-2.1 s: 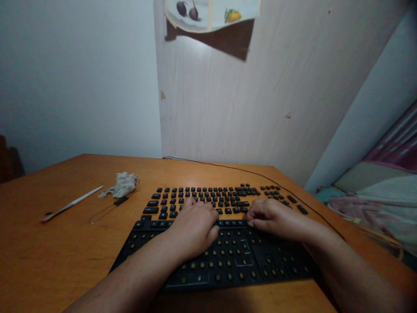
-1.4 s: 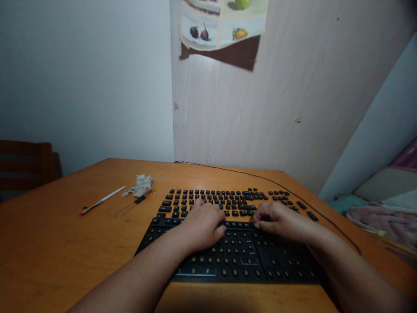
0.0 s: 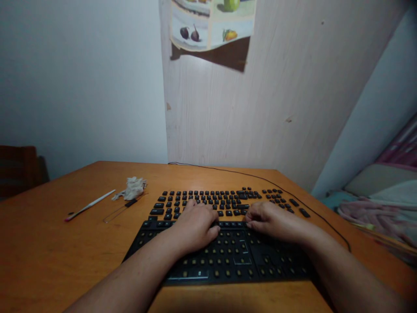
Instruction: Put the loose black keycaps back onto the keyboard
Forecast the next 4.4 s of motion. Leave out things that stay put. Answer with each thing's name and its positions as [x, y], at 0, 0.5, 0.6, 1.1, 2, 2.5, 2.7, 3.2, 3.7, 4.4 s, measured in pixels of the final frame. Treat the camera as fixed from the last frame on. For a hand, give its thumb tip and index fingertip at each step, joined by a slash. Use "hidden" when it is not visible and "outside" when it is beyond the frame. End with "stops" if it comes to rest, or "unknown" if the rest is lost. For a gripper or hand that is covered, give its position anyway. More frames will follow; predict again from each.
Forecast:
small black keycap: [247, 223] [247, 223] [247, 222] [246, 222] [247, 223] [247, 219] [245, 214] [242, 210] [242, 206] [240, 206]
left hand: [219, 228]/[215, 228] [219, 231]/[216, 228] [222, 228]/[218, 227] [243, 224]/[243, 225] [244, 224]/[243, 228] [242, 221]/[245, 224] [242, 219]/[245, 216] [242, 214]/[242, 211] [245, 210]/[244, 206] [242, 210]/[242, 205]
right hand: [251, 225]/[250, 228] [251, 224]/[252, 227] [251, 224]/[252, 227] [251, 225]/[252, 228] [253, 225]/[253, 228] [252, 221]/[252, 222] [250, 216]/[252, 219] [248, 209]/[248, 212] [246, 209]/[252, 217] [243, 211]/[247, 215]

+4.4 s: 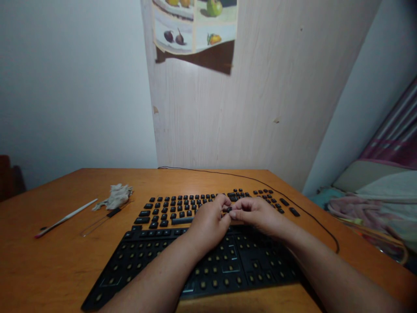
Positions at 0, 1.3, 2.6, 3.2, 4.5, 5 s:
small black keycap: [229, 210] [233, 209] [235, 212] [235, 225] [236, 228] [237, 229]
left hand: [231, 214]/[231, 209] [233, 213]/[234, 212] [231, 217]/[233, 215] [229, 225]/[232, 229] [231, 227]/[234, 231] [236, 225]/[233, 229]
right hand: [231, 215]/[236, 219] [236, 207]/[237, 216] [239, 215]/[238, 216] [242, 226]/[240, 226] [242, 229]/[241, 230] [241, 230]/[242, 229]

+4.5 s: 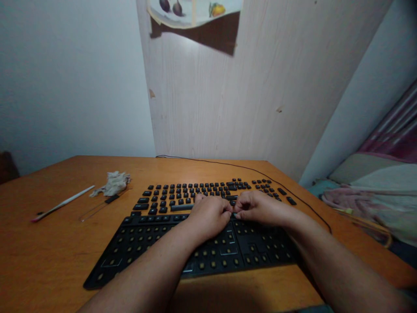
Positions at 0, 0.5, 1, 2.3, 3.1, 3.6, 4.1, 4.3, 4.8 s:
left hand: [229, 214]/[232, 218] [234, 212]/[231, 216] [233, 212]/[230, 215] [219, 203]/[221, 205] [215, 205]/[219, 207] stops
right hand: [239, 216]/[239, 217] [239, 216]/[239, 216] [239, 214]/[240, 215] [244, 209]/[240, 210] [242, 211]/[239, 213] [242, 210]/[239, 213] [246, 195]/[245, 196] [252, 183]/[249, 184] [244, 179]/[244, 180]

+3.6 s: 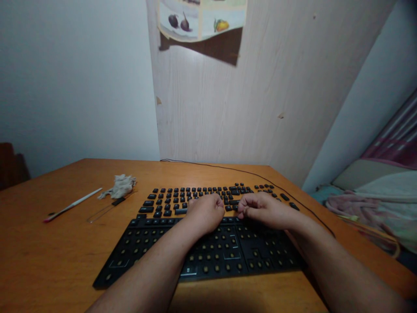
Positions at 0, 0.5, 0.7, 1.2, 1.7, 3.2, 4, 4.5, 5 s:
small black keycap: [237, 184] [237, 184] [237, 184] [237, 184] [237, 183] [244, 211] [244, 218] stops
right hand: [246, 214]/[242, 217] [249, 200]/[248, 200] [255, 188]/[252, 188] [247, 184]/[247, 184] [238, 181]/[239, 177] [247, 211]/[247, 214] [247, 220]/[245, 222] stops

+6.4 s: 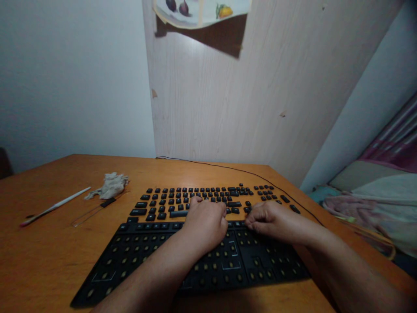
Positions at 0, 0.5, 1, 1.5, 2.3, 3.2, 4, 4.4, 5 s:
small black keycap: [241, 184] [241, 184] [241, 184] [241, 184] [241, 184] hidden [248, 215] [250, 221] [250, 223]
right hand: [250, 226]/[250, 233] [250, 226]/[249, 232] [251, 225]/[250, 231] [262, 188]/[261, 190] [245, 181]/[247, 180] unknown

